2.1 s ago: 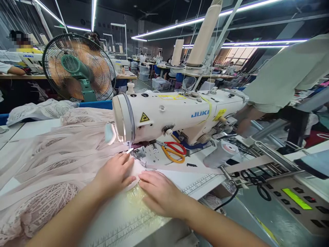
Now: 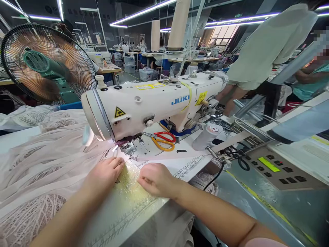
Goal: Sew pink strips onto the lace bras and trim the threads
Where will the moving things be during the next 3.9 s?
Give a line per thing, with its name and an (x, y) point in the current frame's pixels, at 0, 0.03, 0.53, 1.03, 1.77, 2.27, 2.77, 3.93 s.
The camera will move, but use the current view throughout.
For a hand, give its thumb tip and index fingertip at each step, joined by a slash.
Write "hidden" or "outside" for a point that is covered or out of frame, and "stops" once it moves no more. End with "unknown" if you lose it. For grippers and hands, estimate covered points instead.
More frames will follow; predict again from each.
pale pink lace bra: (49, 202) (48, 202) (47, 202) (45, 204) (49, 201) (50, 196) (35, 212) (28, 201)
left hand: (116, 169)/(123, 167) (116, 169)/(123, 167) (116, 169)/(125, 167) (118, 170)/(124, 167) (110, 168)/(121, 167) (106, 164)/(117, 157) (86, 199)/(100, 184) (75, 200)/(79, 185)
right hand: (137, 180)/(143, 181) (137, 178)/(141, 176) (139, 165)/(140, 167) outside (142, 178)/(142, 182) (142, 178)/(142, 182) (143, 178)/(143, 183) (160, 222)/(154, 218)

